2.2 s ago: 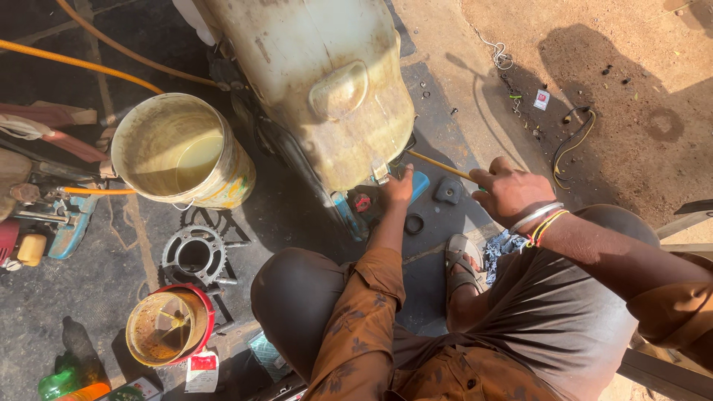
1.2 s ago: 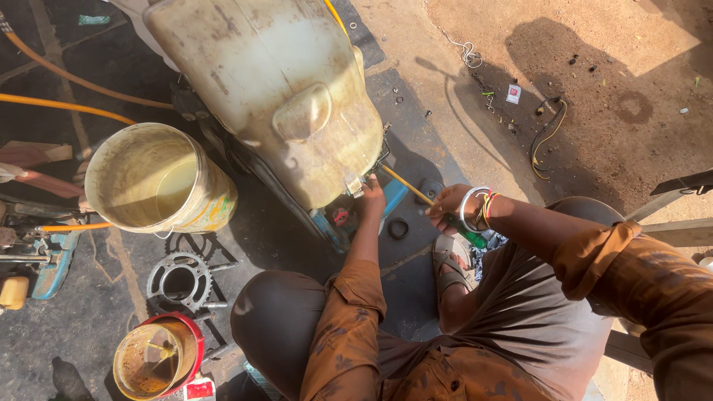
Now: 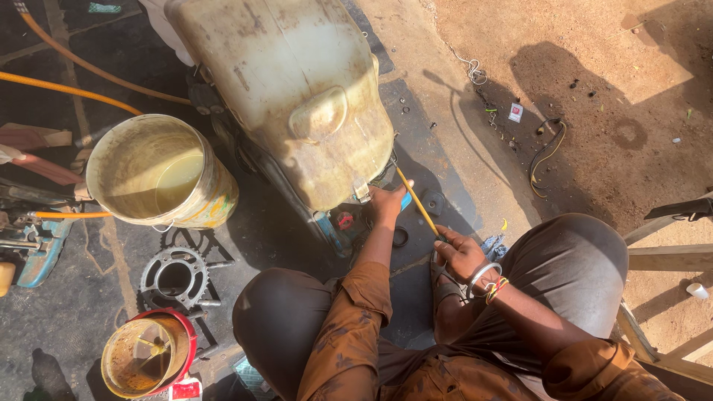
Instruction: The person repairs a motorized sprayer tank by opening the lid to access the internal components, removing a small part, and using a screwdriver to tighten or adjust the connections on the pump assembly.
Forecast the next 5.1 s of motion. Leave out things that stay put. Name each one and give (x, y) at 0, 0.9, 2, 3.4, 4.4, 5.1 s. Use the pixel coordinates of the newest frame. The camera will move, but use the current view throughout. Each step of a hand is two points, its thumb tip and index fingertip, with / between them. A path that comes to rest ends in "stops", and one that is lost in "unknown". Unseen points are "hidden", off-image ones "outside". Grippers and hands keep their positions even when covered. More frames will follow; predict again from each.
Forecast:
yellow screwdriver with green handle: (424, 215) (458, 180) (464, 189) (446, 163) (461, 185) (462, 191)
left hand: (412, 181)/(369, 187) (407, 185)/(382, 189) (404, 181)/(378, 185) (405, 184)/(385, 186) (438, 172)/(439, 173) (444, 179)/(444, 178)
right hand: (438, 244)/(435, 228) (471, 185)/(467, 184) (472, 193)/(479, 205) (452, 172)/(457, 169) (518, 209)/(515, 190) (509, 220)/(506, 202)

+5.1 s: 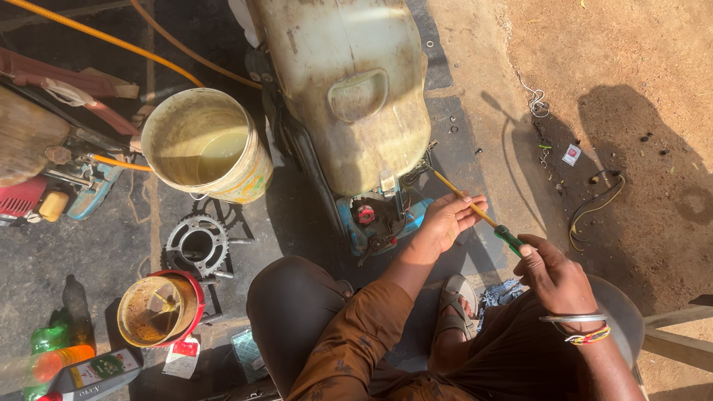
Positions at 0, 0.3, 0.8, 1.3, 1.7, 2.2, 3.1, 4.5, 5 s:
left hand: (466, 198)/(467, 198) (467, 198)/(465, 193) (462, 195)/(459, 187) (462, 198)/(459, 186) (432, 189)/(430, 182) (432, 188)/(427, 177) (431, 187)/(430, 178) (457, 188)/(458, 189) (458, 195)/(458, 194)
right hand: (521, 253)/(523, 234) (526, 245)/(532, 227) (516, 249)/(529, 218) (522, 239)/(536, 217) (509, 246)/(505, 237) (507, 245)/(502, 237) (516, 245)/(499, 240) (498, 250)/(512, 217) (496, 254)/(503, 217)

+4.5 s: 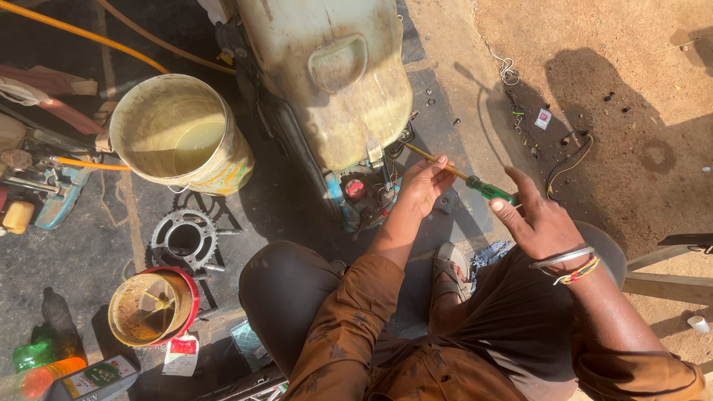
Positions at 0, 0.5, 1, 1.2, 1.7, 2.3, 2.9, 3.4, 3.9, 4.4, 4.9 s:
yellow screwdriver with green handle: (457, 173) (460, 172) (461, 176) (463, 179) (465, 177) (471, 180) (463, 190) (487, 224) (509, 207) (498, 144) (483, 147)
black plastic air filter housing: (403, 137) (403, 137) (403, 137) (403, 137) (403, 137) (403, 137) (411, 144) (430, 159) (430, 203) (436, 211) (436, 211)
left hand: (443, 156)/(443, 157) (445, 163)/(444, 161) (444, 161)/(443, 162) (444, 161)/(442, 161) (441, 163)/(440, 160) (393, 154)/(410, 159) (395, 146)/(409, 139) (412, 158)/(429, 160) (418, 186)/(413, 205) (399, 143)/(386, 147) (423, 145)/(404, 128)
right hand: (491, 207)/(501, 175) (489, 210)/(493, 174) (503, 195)/(507, 174) (495, 203)/(502, 169) (503, 184)/(491, 193) (488, 181)/(489, 190) (474, 189)/(475, 200) (496, 229)/(479, 238) (517, 215)/(497, 212) (499, 157)/(483, 153) (484, 160)/(468, 156)

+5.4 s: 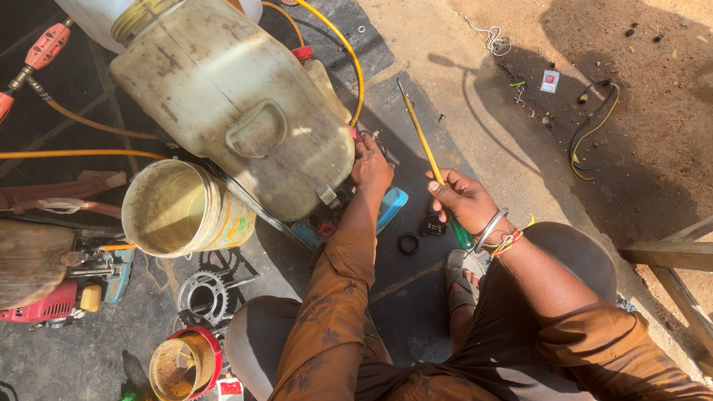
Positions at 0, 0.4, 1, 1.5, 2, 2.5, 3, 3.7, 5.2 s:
yellow screwdriver with green handle: (435, 168) (426, 176) (418, 187) (406, 201) (399, 200) (395, 202) (392, 201) (395, 198) (389, 183)
left hand: (390, 168)/(360, 137) (383, 202)/(371, 185) (374, 187)/(365, 181) (384, 199)/(373, 194) (389, 184)/(368, 191) (377, 180)/(358, 164) (372, 178)/(356, 162) (367, 178)/(354, 161) (365, 220)/(363, 183)
right hand: (431, 187)/(423, 180) (422, 208)/(423, 183) (427, 220)/(421, 186) (434, 227)/(430, 205) (422, 225)/(414, 205) (412, 228)/(403, 199) (414, 229)/(401, 204) (417, 228)/(401, 206) (406, 199)/(398, 172)

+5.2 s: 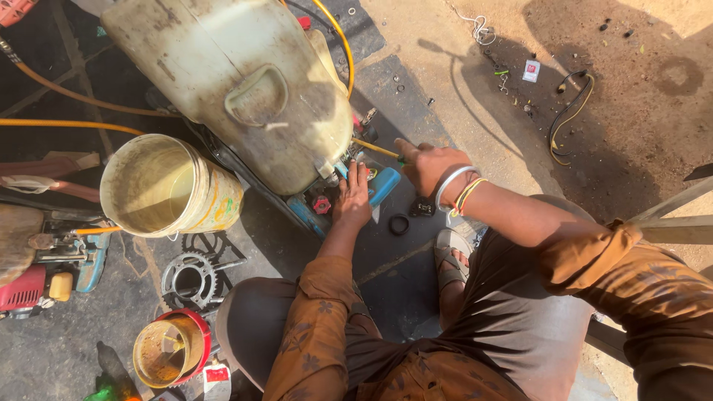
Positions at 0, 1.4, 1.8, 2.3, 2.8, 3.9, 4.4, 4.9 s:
yellow screwdriver with green handle: (392, 154) (386, 151) (388, 158) (389, 157) (409, 177) (403, 181) (404, 176) (410, 161)
left hand: (363, 197)/(362, 159) (364, 200)/(365, 160) (368, 197)/(363, 161) (365, 197)/(367, 161) (391, 167)/(355, 163) (384, 168)/(353, 169) (385, 164)/(353, 164) (382, 171)/(354, 155)
right hand: (409, 168)/(402, 142) (405, 171)/(393, 156) (413, 177)/(396, 158) (397, 164)/(398, 158) (424, 193)/(420, 180) (423, 220)/(412, 189) (425, 216)/(412, 186) (419, 185)/(413, 165)

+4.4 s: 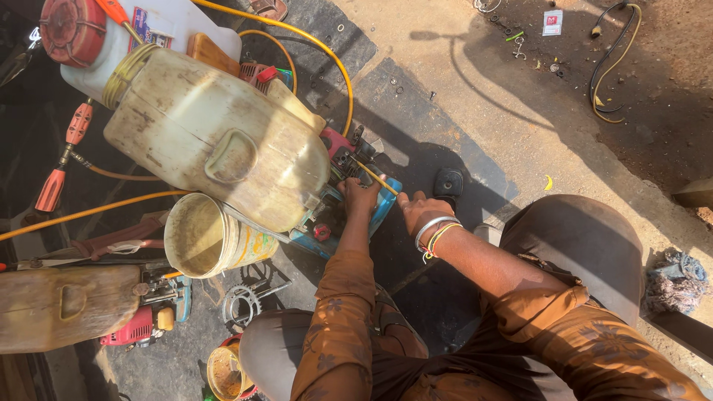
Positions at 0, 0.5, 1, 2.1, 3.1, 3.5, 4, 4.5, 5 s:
yellow screwdriver with green handle: (392, 190) (382, 180) (381, 170) (389, 163) (390, 174) (386, 169) (383, 171) stops
left hand: (385, 177)/(359, 183) (384, 185)/(356, 175) (393, 201)/(361, 168) (389, 200)/(360, 166) (391, 206)/(363, 168) (397, 194)/(365, 168) (385, 180)/(375, 175) (379, 190)/(372, 180) (386, 187)/(374, 188)
right hand: (421, 226)/(405, 198) (396, 201)/(385, 184) (402, 186)/(391, 170) (414, 162)/(414, 162) (406, 189)/(397, 171) (406, 185)/(399, 165) (396, 187)/(390, 170) (396, 196)/(391, 178) (390, 198)/(388, 178)

